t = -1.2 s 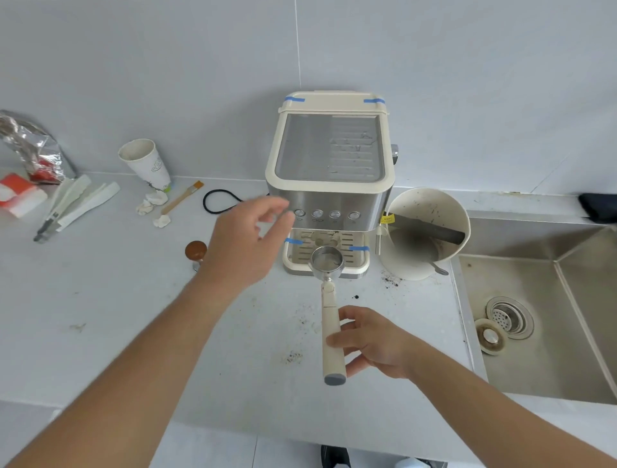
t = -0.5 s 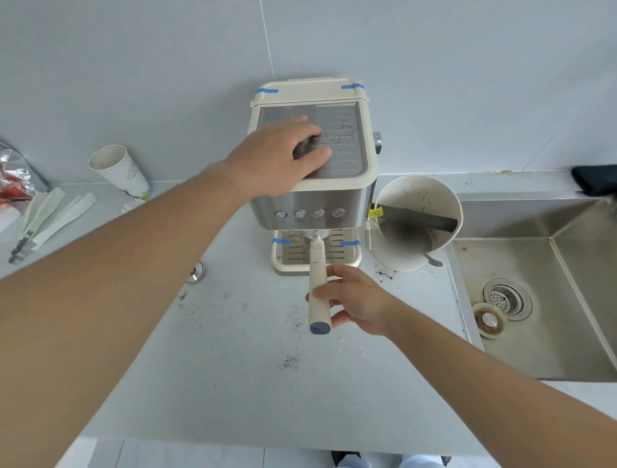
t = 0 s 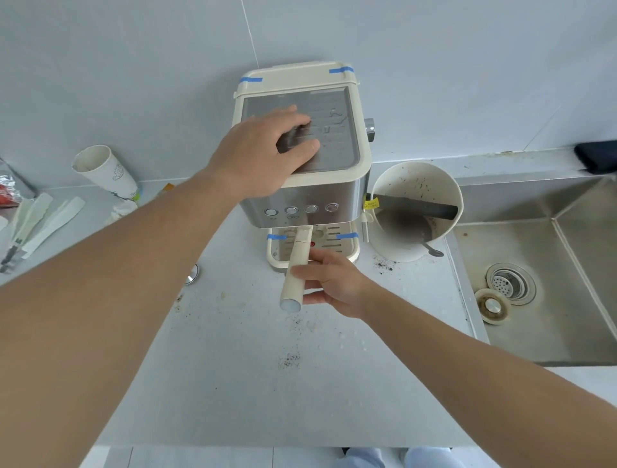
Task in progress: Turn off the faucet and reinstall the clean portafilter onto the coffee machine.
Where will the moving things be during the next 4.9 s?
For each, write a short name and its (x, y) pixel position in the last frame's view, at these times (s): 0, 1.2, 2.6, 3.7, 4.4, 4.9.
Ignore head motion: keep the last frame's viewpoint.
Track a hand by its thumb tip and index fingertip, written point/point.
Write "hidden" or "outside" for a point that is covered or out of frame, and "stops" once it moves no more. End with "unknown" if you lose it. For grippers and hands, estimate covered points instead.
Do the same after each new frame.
portafilter with cream handle: (299, 259) (267, 238) (259, 239) (293, 250) (304, 250) (303, 250)
left hand: (313, 141)/(309, 118) (311, 138)/(309, 119) (310, 134)/(309, 120) (317, 154)/(315, 121) (316, 157)/(314, 122) (309, 150)/(314, 122)
right hand: (291, 271)/(286, 259) (249, 237)/(263, 232) (235, 242)/(254, 234) (271, 266)/(280, 250) (285, 276)/(286, 253) (306, 269)/(295, 257)

